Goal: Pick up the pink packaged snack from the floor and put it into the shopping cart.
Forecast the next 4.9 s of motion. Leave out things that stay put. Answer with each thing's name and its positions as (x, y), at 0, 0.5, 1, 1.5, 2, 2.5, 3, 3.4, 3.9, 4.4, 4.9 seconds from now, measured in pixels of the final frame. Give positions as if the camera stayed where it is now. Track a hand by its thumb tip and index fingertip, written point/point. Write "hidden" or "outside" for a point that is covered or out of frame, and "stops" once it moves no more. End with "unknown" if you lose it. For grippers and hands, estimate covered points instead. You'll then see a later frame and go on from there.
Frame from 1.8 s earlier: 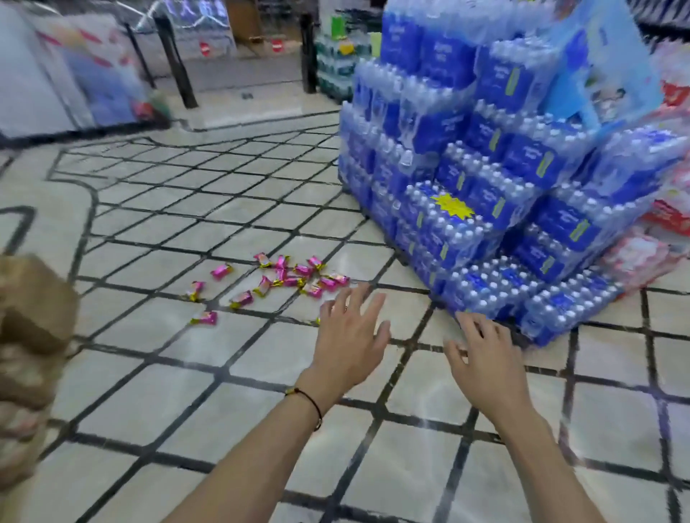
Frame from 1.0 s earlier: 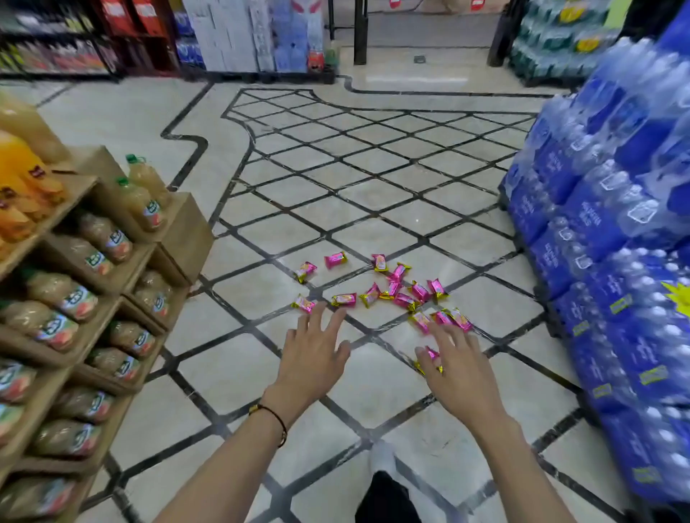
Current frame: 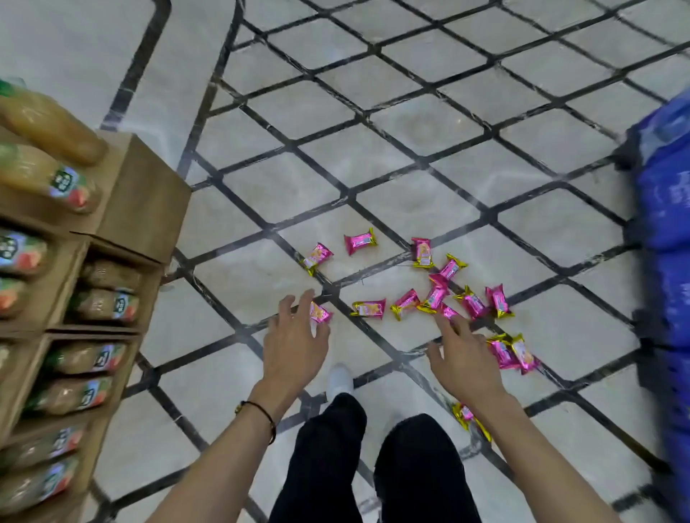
pink and gold snack packet: (318, 314) (318, 314) (313, 307) (323, 300) (319, 260) (293, 137) outside outside hidden hidden hidden
pink and gold snack packet: (405, 304) (405, 304) (402, 298) (396, 298) (403, 269) (471, 155) (644, 48) outside hidden hidden hidden
left hand: (321, 322)/(311, 290) (329, 293)/(314, 286) (324, 307)/(304, 301) (329, 307)/(319, 293) (320, 266)/(315, 244) (300, 143)/(280, 91) (269, 15)/outside outside unknown
right hand: (432, 344)/(437, 315) (396, 300)/(409, 285) (392, 299)/(409, 286) (388, 303)/(395, 286) (396, 275)/(400, 248) (462, 170)/(471, 104) (625, 63)/outside unknown

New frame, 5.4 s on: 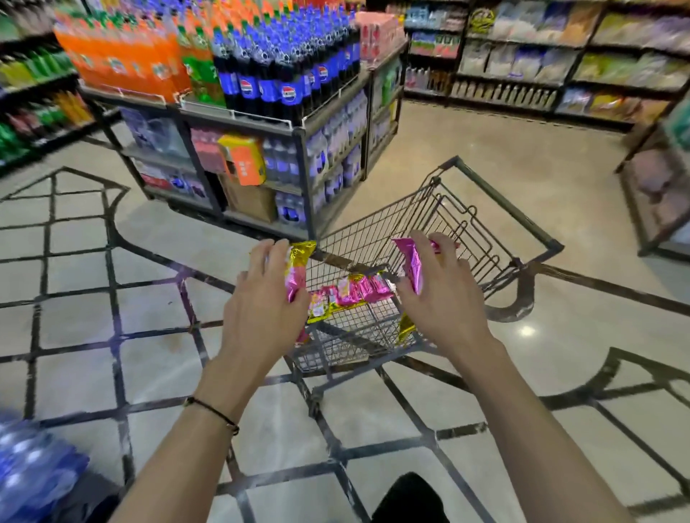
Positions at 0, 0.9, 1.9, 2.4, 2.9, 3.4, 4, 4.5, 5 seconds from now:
pink and gold snack packet: (295, 277) (342, 248) (347, 314) (350, 323) (350, 323) (350, 323) hidden hidden hidden
pink and gold snack packet: (413, 276) (392, 247) (372, 312) (379, 314) (379, 314) (379, 314) hidden hidden hidden
left hand: (302, 286)/(286, 243) (346, 252)/(333, 238) (356, 313)/(344, 306) (336, 257)/(325, 254) (309, 195)/(291, 185) (287, 287)/(247, 282) outside unknown
right hand: (401, 275)/(414, 232) (387, 249)/(385, 232) (369, 311)/(370, 300) (372, 247)/(373, 243) (361, 175)/(357, 167) (337, 224)/(318, 204) outside unknown

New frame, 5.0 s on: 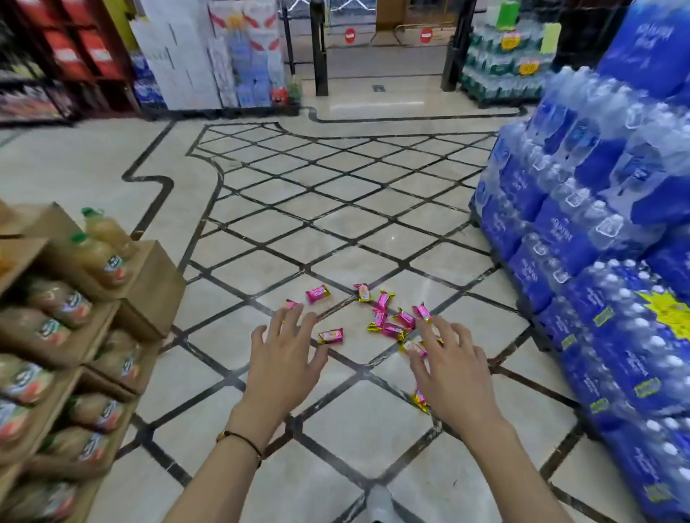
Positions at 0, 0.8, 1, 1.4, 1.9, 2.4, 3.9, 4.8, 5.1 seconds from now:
pink and gold snack packet: (330, 336) (330, 336) (330, 336) (330, 336) (336, 337) (337, 322) (364, 110) (635, 243) outside
pink and gold snack packet: (378, 318) (378, 318) (378, 318) (378, 318) (376, 320) (373, 317) (453, 129) outside hidden
left hand: (323, 345)/(312, 323) (333, 232)/(331, 222) (337, 251)/(336, 241) (337, 324)/(339, 310) (336, 349)/(341, 332) (341, 328)/(341, 315) (373, 114)/(370, 86) (625, 276)/(687, 221) outside
right hand: (412, 354)/(419, 323) (368, 236)/(373, 226) (362, 253)/(366, 244) (364, 314)/(371, 302) (366, 317)/(375, 309) (367, 321)/(366, 309) (434, 136)/(442, 113) outside unknown

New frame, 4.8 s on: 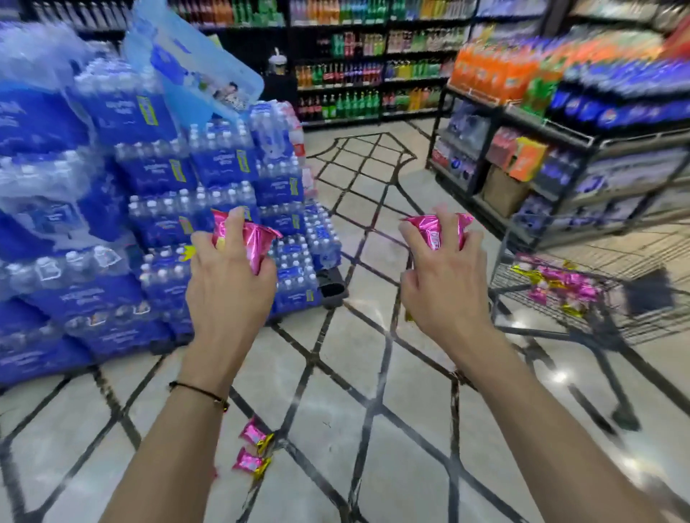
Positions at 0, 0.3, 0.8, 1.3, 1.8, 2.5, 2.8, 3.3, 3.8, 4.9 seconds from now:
pink and gold snack packet: (241, 240) (465, 221) (624, 185) (645, 167) (600, 203) (529, 278) (525, 286) (524, 288) (524, 288) hidden
pink and gold snack packet: (434, 239) (677, 261) outside outside (678, 212) (578, 281) (570, 290) (564, 295) (564, 295) hidden
left hand: (268, 255)/(236, 210) (489, 238)/(473, 193) (643, 199)/(638, 162) (663, 170)/(659, 145) (621, 201)/(611, 185) (543, 274)/(537, 265) (539, 280)/(531, 270) (552, 254)/(546, 246) (580, 197)/(574, 189) (560, 242)/(532, 235)
right hand: (415, 269)/(408, 224) (635, 286)/(644, 240) outside outside (665, 219)/(665, 206) (574, 281)/(568, 273) (566, 289)/(560, 282) (590, 264)/(587, 258) (632, 203)/(632, 195) (562, 207)/(541, 193)

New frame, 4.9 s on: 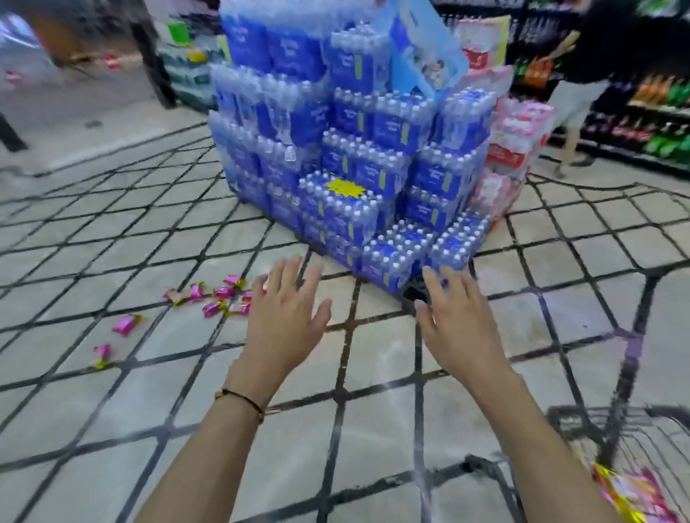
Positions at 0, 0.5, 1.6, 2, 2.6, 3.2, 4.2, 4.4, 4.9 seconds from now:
pink and gold snack packet: (101, 356) (101, 356) (101, 356) (101, 356) (101, 356) (95, 360) outside outside outside
pink and gold snack packet: (174, 297) (174, 297) (174, 297) (174, 297) (174, 297) (171, 300) (62, 212) (40, 183) (36, 135)
left hand: (326, 302)/(314, 272) (35, 320)/(20, 298) outside outside (56, 309)/(57, 306) (98, 359)/(100, 360) outside outside outside
right hand: (422, 302)/(431, 272) (123, 294)/(126, 266) (37, 235)/(38, 227) (31, 225)/(34, 219) (109, 275)/(108, 269) (162, 304)/(159, 295) (50, 211)/(48, 200) (28, 181)/(26, 169) (19, 131)/(18, 114)

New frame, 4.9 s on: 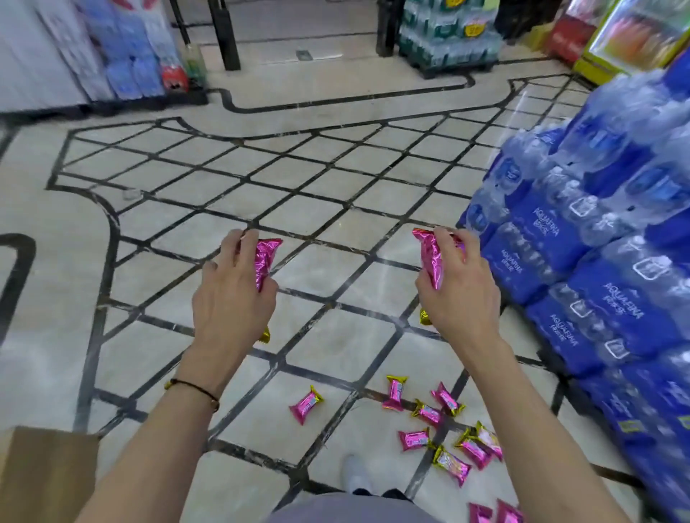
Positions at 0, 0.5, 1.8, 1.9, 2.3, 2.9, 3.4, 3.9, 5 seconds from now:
pink and gold snack packet: (263, 270) (414, 334) hidden hidden hidden hidden hidden hidden hidden
pink and gold snack packet: (433, 265) (670, 516) hidden hidden hidden hidden hidden hidden hidden
left hand: (266, 275)/(250, 231) (418, 348)/(427, 289) unknown
right hand: (425, 272)/(440, 230) outside unknown

